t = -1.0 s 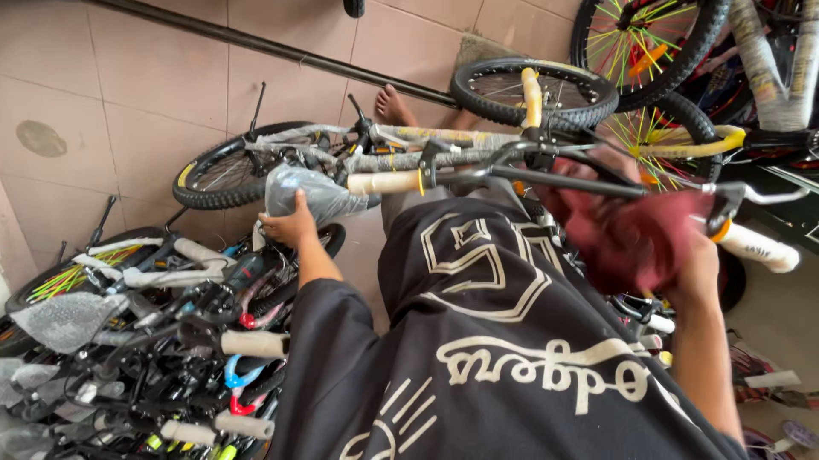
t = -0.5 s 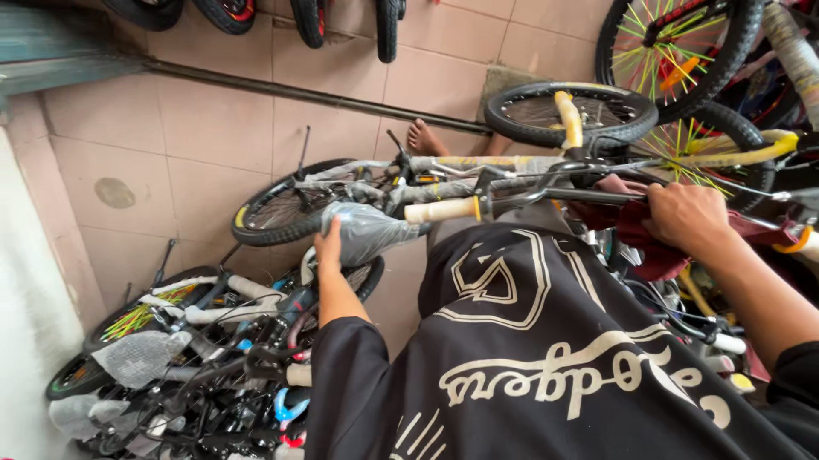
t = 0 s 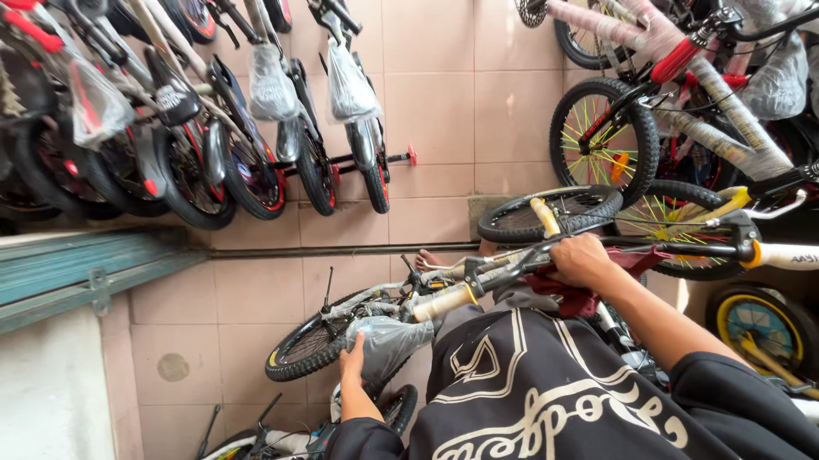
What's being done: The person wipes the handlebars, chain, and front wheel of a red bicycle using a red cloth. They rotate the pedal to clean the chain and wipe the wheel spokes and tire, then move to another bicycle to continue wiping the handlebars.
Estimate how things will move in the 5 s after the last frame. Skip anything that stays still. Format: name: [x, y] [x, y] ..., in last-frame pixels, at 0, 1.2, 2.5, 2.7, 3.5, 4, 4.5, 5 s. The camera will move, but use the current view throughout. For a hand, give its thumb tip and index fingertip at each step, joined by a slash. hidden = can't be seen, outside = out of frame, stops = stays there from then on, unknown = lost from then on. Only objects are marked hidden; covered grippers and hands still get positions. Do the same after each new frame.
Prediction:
yellow and black bicycle with wrapped frame: [448, 275] [488, 257] [534, 208] [544, 192] [534, 126] [522, 109] [526, 93] [570, 101]
red cloth: [589, 281] [693, 287] [642, 372] [631, 365] [591, 250] [595, 227] [590, 216] [540, 185]
left hand: [364, 322]/[349, 340] [428, 294]/[395, 308] [603, 195]/[553, 189] [627, 148]/[577, 134] [474, 13]/[442, 9] outside/[465, 8] outside [592, 40]/[631, 22]
right hand: [554, 277]/[567, 265] [679, 260]/[671, 253] [653, 355]/[643, 337] [642, 352]/[636, 337] [623, 248]/[622, 251] [587, 175]/[585, 178] [580, 170]/[580, 175] [564, 205]/[558, 208]

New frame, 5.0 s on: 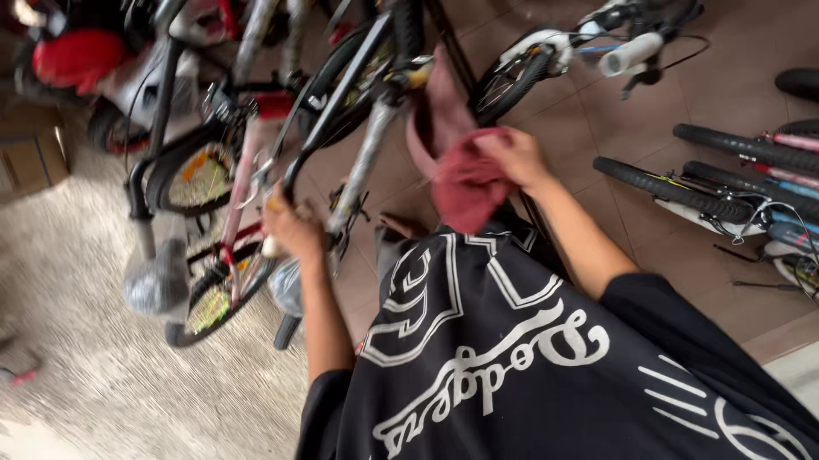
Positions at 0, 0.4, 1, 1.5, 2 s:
yellow and black bicycle with wrapped frame: [358, 172] [353, 159] [357, 168] [334, 174] [334, 174]
red cloth: [467, 172] [539, 105] outside [522, 62] [428, 103]
left hand: [305, 196]/[272, 178] [270, 198]/[232, 186] [308, 194]/[253, 180] [428, 207]/[390, 201] [449, 163]/[403, 136]
right hand: [480, 140]/[476, 134] [596, 61]/[565, 60] outside [538, 13]/[514, 24] [458, 56]/[430, 77]

